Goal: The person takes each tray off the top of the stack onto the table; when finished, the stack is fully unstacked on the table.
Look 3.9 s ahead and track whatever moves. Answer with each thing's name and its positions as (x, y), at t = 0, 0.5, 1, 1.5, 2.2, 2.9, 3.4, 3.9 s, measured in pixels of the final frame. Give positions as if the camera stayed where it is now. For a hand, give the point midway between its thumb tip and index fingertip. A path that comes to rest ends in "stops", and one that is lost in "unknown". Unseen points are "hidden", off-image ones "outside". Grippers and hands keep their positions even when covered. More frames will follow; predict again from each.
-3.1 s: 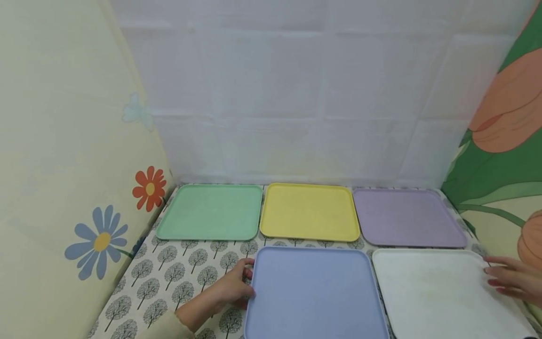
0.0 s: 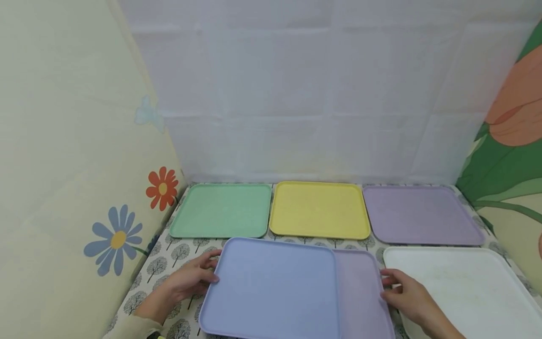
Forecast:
light blue plastic tray: (274, 286) (264, 286) (255, 285) (243, 285) (217, 285) (198, 284) stops
left hand: (206, 262) (195, 263) (187, 262) (176, 261) (151, 262) (130, 264) stops

